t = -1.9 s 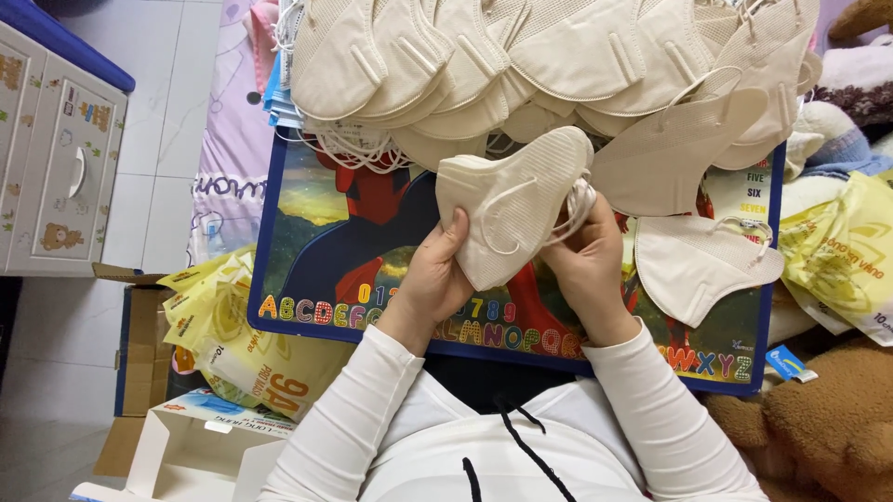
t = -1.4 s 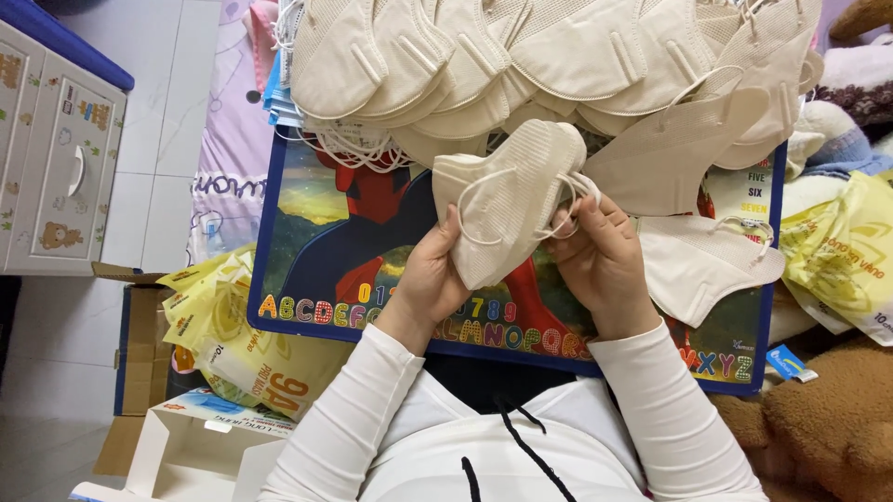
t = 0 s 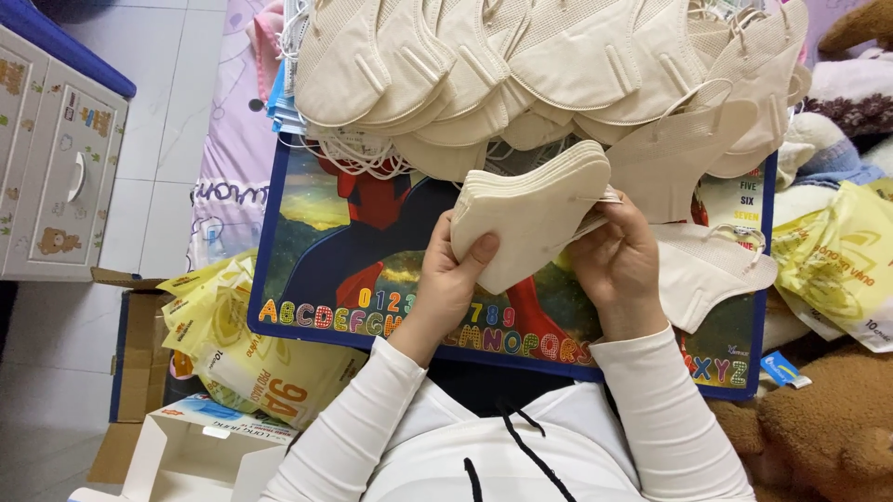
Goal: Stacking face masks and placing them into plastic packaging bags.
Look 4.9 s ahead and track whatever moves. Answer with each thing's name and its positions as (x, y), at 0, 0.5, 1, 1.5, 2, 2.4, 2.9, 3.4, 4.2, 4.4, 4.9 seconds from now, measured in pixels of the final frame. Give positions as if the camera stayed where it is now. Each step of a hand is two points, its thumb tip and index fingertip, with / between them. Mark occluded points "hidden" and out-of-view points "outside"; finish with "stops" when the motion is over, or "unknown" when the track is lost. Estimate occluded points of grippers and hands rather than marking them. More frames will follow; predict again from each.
stack of beige folded face masks: (527, 212) (524, 224) (509, 229) (500, 234) (484, 239) (485, 244) (491, 244) (591, 224) (634, 194) (619, 205) (631, 194)
yellow plastic mask bag: (268, 349) (268, 349) (268, 349) (268, 349) (268, 349) (268, 354) (186, 379) (492, 188) (481, 225) (422, 245) (390, 272)
left hand: (489, 235)/(479, 220) (486, 246)/(490, 224) (499, 250)/(485, 215) (483, 245)/(474, 231) (448, 250)/(426, 208) (230, 303)/(205, 260) (140, 332)/(138, 327) (419, 314)/(419, 334) (411, 329)/(423, 324) (462, 286)/(468, 272) (467, 292)/(443, 246)
right hand: (611, 201)/(606, 199) (627, 196)/(591, 159) (576, 197)/(552, 180) (507, 270)/(535, 228) (502, 268)/(502, 236) (507, 268)/(491, 231) (519, 269)/(499, 234) (613, 205)/(595, 174) (644, 212)/(630, 176) (619, 214)/(606, 191) (637, 205)/(628, 181)

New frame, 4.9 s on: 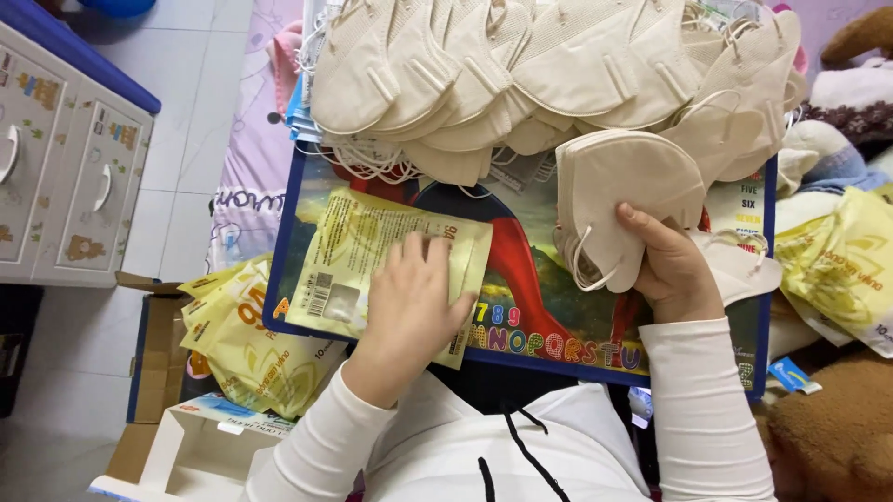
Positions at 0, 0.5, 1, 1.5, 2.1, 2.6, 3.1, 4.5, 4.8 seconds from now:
stack of beige folded face masks: (625, 199) (612, 221) (561, 229) (546, 254) (540, 266) hidden hidden hidden hidden
yellow plastic mask bag: (393, 272) (372, 261) (366, 159) (429, 138) (499, 152) (528, 162) (533, 167) (484, 201) (541, 271)
left hand: (467, 292)/(444, 248) (410, 278)/(409, 286) (449, 206)/(455, 193) (508, 221)/(510, 212) (513, 272)/(516, 261) (491, 261)/(510, 253) (501, 267)/(485, 278) (553, 335)/(543, 313) (537, 274)/(514, 196)
right hand: (631, 210)/(623, 188) (632, 239)/(614, 208) (554, 258)/(565, 217) (551, 232)/(531, 238) (536, 254)/(519, 245) (533, 248)/(524, 243) (530, 258)/(523, 253) (552, 216)/(549, 210) (568, 267)/(543, 242)

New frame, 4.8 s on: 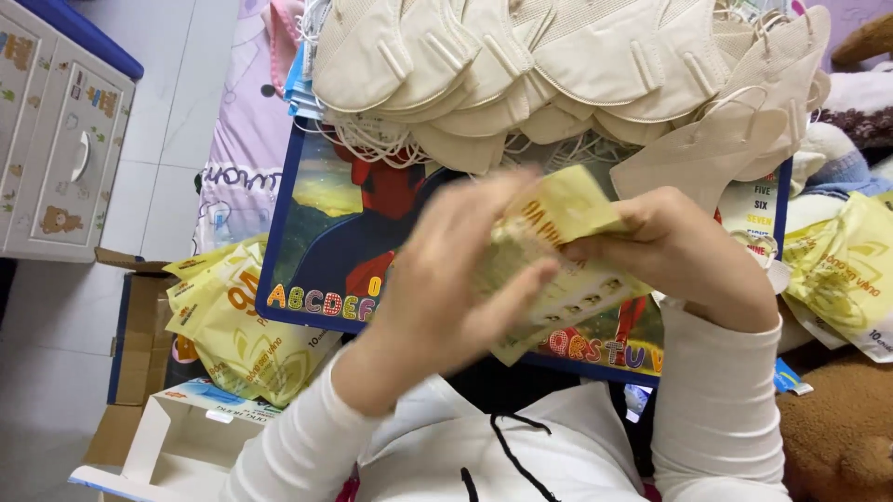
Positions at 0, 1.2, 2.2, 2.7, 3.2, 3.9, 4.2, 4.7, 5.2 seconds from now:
yellow plastic mask bag: (551, 265) (508, 268) (508, 274) (505, 278) (508, 280) stops
left hand: (553, 272)/(533, 188) (494, 205)/(492, 201) (498, 211)/(496, 206) (501, 215)/(497, 215) (501, 212)/(499, 213) (505, 210)/(499, 219) (505, 209)/(498, 216) (496, 207)/(493, 213) (492, 203)/(487, 213)
right hand: (581, 262)/(555, 235) (558, 205)/(562, 198) (560, 212)/(567, 203) (554, 220)/(551, 211) (529, 220)/(535, 210) (515, 211)/(522, 209) (514, 205)/(519, 202) (510, 212)/(514, 210) (511, 202)/(510, 203)

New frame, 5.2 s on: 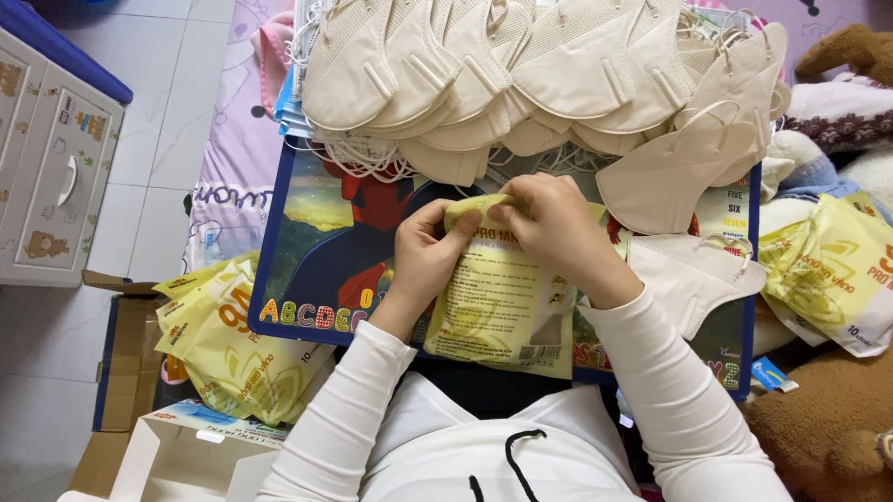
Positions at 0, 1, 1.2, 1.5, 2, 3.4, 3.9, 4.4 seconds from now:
left hand: (482, 213)/(477, 223) (472, 210)/(474, 216) (471, 210)/(472, 219) (472, 209)/(472, 217) (472, 209)/(472, 215) (455, 202)/(457, 219) (448, 196)/(451, 215) (454, 203)/(456, 218)
right hand: (500, 212)/(499, 213) (493, 213)/(491, 208) (490, 216)/(486, 208) (491, 215)/(488, 208) (490, 218)/(487, 212) (489, 223)/(497, 227) (553, 217)/(570, 212) (466, 221)/(477, 214)

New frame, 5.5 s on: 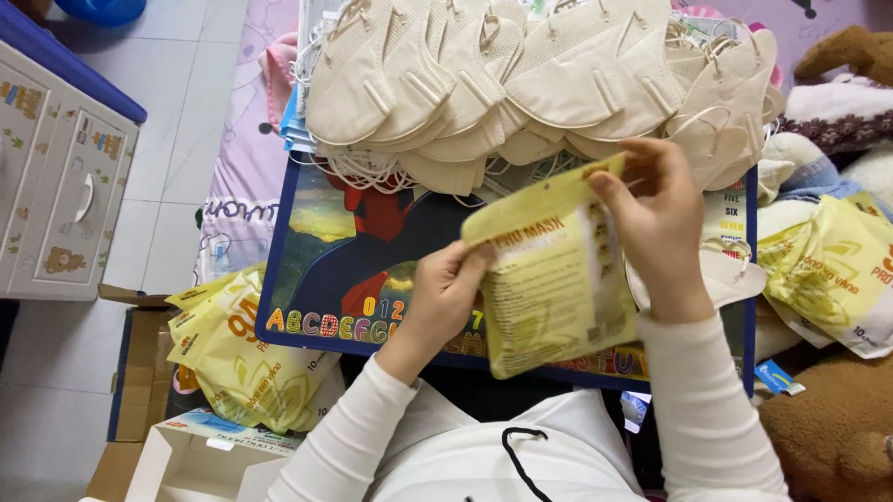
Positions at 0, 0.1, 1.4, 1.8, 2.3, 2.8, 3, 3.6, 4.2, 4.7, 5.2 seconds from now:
yellow plastic mask bag: (553, 268) (546, 258) (817, 272) (771, 257) stops
beige folded face mask: (691, 156) (691, 156) (691, 156) (628, 175) (690, 118) (731, 134) (771, 158) (522, 242) (503, 232) (481, 218) (484, 212)
white folded face mask: (726, 279) (726, 279) (726, 279) (726, 279) (726, 279) (726, 279) (726, 279) (726, 279) (669, 268) (507, 222) (513, 213)
left hand: (482, 244)/(493, 257) (471, 241)/(484, 253) (504, 276)/(511, 248) (500, 277)/(504, 252) (497, 277)/(503, 253) (502, 279)/(509, 255) (512, 280)/(519, 252) (498, 278)/(497, 215) (480, 258)/(484, 208) (481, 247)/(488, 202) (486, 242)/(500, 204)
right hand: (588, 175)/(622, 151) (580, 204)/(623, 155) (875, 263)/(842, 279) (660, 213)/(684, 217) (708, 141)/(769, 128) (763, 157)/(796, 141) (811, 186)/(836, 171) (629, 318)/(637, 248) (713, 294)/(698, 288) (513, 204)/(535, 174) (533, 220)/(560, 168)

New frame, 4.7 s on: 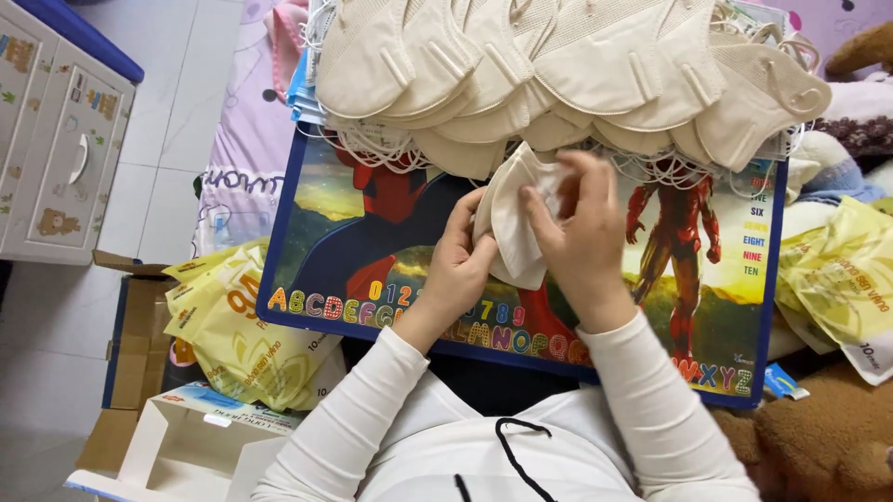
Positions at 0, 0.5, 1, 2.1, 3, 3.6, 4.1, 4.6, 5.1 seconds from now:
beige folded face mask: (500, 212) (508, 212) (504, 210) (521, 216) (531, 240) (514, 247) stops
white folded face mask: (527, 216) (535, 209) (536, 207) (529, 216) (536, 243) (522, 261) stops
small bunch of beige face masks: (600, 61) (600, 61) (600, 61) (600, 61) (597, 50) (540, 181) (540, 184) (556, 195) (551, 198)
left hand: (490, 236)/(499, 189) (496, 232)/(512, 191) (497, 228)/(496, 194) (523, 252)/(515, 209) (500, 244)/(509, 224) (513, 248)/(522, 222) (515, 247)/(527, 233) (511, 245)/(527, 228) (515, 250)/(523, 224)
right hand: (526, 192)/(551, 160) (546, 209)/(578, 154) (543, 212)/(548, 172) (507, 272)/(525, 199) (655, 77)/(635, 56) (536, 194)/(526, 178) (517, 208)/(562, 157) (562, 211)/(551, 175) (555, 221)/(580, 157)

